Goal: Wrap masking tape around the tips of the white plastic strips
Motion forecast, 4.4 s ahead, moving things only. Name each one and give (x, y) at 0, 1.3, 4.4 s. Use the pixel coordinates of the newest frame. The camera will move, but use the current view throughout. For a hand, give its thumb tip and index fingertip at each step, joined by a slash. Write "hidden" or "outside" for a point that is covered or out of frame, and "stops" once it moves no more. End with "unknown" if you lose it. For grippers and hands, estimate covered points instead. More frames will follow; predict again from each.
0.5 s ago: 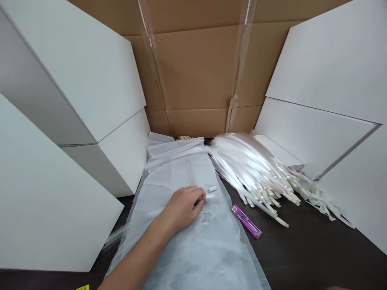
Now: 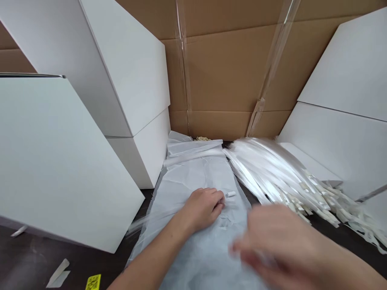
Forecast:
thin bundle of translucent white plastic strips: (169, 213) (169, 214) (180, 209)
right hand: (245, 257)/(235, 253) (229, 205)/(224, 194) unknown

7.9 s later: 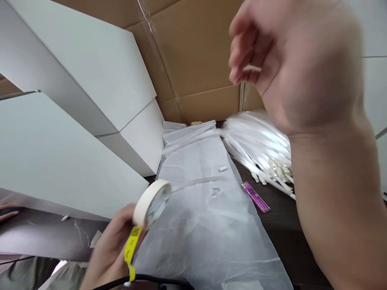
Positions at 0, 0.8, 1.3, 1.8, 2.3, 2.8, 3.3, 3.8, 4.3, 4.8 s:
roll of masking tape: (152, 204) (222, 156) (203, 151) (227, 168) (221, 165) (212, 156) (209, 152) (211, 157) (215, 160) (207, 172)
slim purple packet: (256, 197) (256, 197) (253, 196) (108, 245) (109, 238) (112, 228) (112, 228) (112, 228) hidden hidden
left hand: (147, 223)/(146, 216) (209, 162)/(214, 157) (203, 163)/(199, 160) (219, 182)/(225, 177) (216, 179)/(218, 172) (206, 162)/(206, 157) (198, 157)/(198, 150) (209, 169)/(214, 161) (206, 167)/(209, 169) (199, 160)/(200, 165)
right hand: outside/(237, 51) (226, 147)/(224, 159) (252, 195)/(264, 200) (104, 252)/(118, 246) (116, 239)/(115, 243) (224, 147)/(219, 149) (219, 149)/(217, 154) (213, 155)/(214, 164) (210, 159)/(216, 167) (208, 161)/(212, 153)

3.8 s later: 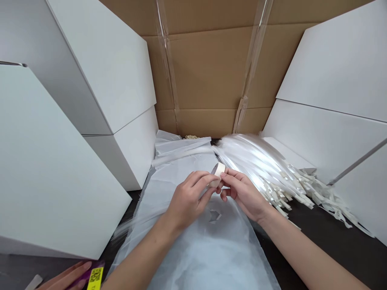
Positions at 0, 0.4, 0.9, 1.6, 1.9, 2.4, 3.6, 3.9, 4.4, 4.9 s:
roll of masking tape: (216, 175) (219, 179) (211, 191) (215, 170) (245, 159) (243, 158) (231, 165) (216, 176) (210, 179) (210, 177)
thin bundle of translucent white plastic strips: (154, 214) (154, 214) (154, 214) (154, 214) (154, 214) (164, 211) (162, 207) (158, 211) (161, 209) (163, 210)
left hand: (213, 187)/(220, 180) (209, 185)/(212, 188) (204, 176)/(203, 182) (213, 181)/(213, 183) (215, 195)/(216, 188) (213, 197)/(214, 201) (209, 183)/(213, 183) (202, 175)/(202, 183) (206, 181)/(203, 189) (209, 182)/(208, 190)
right hand: (220, 173)/(218, 182) (216, 176)/(219, 186) (215, 179)/(215, 170) (214, 182)/(213, 175) (237, 160)/(232, 164) (237, 161)/(233, 167) (230, 166)/(225, 174) (215, 180)/(217, 190) (210, 183)/(218, 194) (211, 179)/(216, 192)

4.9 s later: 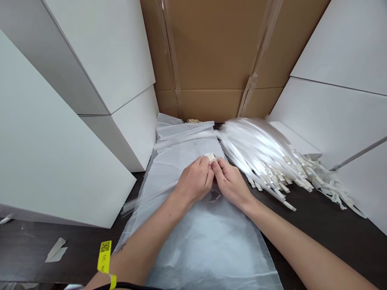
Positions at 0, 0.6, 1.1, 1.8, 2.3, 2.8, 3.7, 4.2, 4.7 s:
roll of masking tape: (211, 160) (215, 165) (216, 167) (218, 163) (213, 163) (212, 158) (207, 158) (207, 153) (203, 163)
thin bundle of translucent white plastic strips: (164, 189) (164, 186) (165, 186) (167, 184) (167, 184) (163, 187) (155, 196) (156, 191) (154, 182)
left hand: (209, 165)/(208, 173) (207, 162)/(208, 176) (207, 164)/(207, 173) (210, 161)/(208, 171) (211, 163)/(208, 173) (211, 161)/(205, 173) (214, 182)/(210, 190) (202, 169)/(199, 176) (188, 154)/(189, 156)
right hand: (212, 162)/(216, 174) (212, 165)/(212, 158) (212, 165)/(209, 164) (211, 163)/(217, 157) (211, 164)/(217, 179) (212, 164)/(216, 175) (213, 175)/(207, 178) (208, 171)/(202, 173) (207, 162)/(209, 182)

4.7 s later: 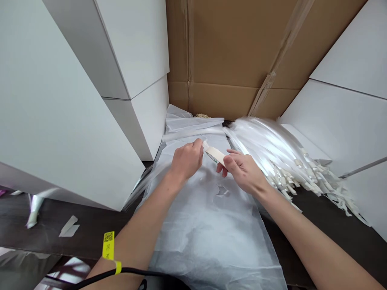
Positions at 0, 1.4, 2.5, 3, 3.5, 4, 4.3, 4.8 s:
roll of masking tape: (217, 157) (213, 146) (222, 139) (215, 154) (214, 152) (212, 151) (209, 150) (217, 154)
thin bundle of translucent white plastic strips: (163, 172) (166, 176) (167, 174) (165, 172) (167, 176) (168, 180) (168, 178) (164, 174)
left hand: (199, 147)/(200, 150) (212, 152)/(207, 164) (209, 158)/(210, 164) (201, 149)/(204, 153) (211, 149)/(208, 161) (223, 170)/(223, 177) (215, 164)/(216, 167) (202, 148)/(203, 153)
right hand: (224, 156)/(220, 176) (212, 152)/(211, 163) (221, 163)/(211, 160) (217, 152)/(224, 172) (212, 155)/(212, 167) (219, 165)/(211, 169) (226, 166)/(207, 167) (209, 157)/(227, 169)

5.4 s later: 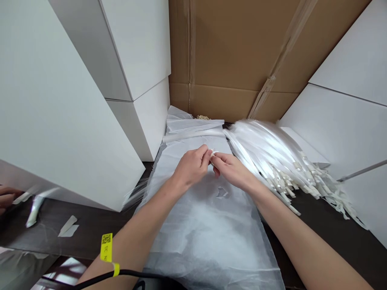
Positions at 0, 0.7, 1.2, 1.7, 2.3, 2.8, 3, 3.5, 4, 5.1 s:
roll of masking tape: (215, 158) (211, 143) (236, 151) (235, 172) (235, 172) (235, 172) (235, 172) (235, 172) (235, 172) hidden
thin bundle of translucent white plastic strips: (167, 175) (169, 173) (184, 182) (176, 185) (179, 175) (174, 184) (174, 183) (168, 180) (170, 182) (165, 187)
left hand: (211, 151)/(206, 162) (210, 148)/(206, 159) (235, 153)/(226, 166) (223, 150)/(215, 166) (232, 158)/(226, 173) (226, 165)/(222, 176) (226, 167)/(222, 177) (217, 159)/(215, 168) (215, 167)/(218, 173) (212, 173)/(211, 181)
right hand: (211, 155)/(214, 171) (209, 147)/(211, 159) (227, 158)/(228, 165) (230, 156)/(226, 156) (228, 159)/(227, 160) (225, 161)/(223, 165) (226, 162)/(224, 165) (226, 172)/(226, 179) (225, 164)/(221, 166) (223, 170)/(224, 175)

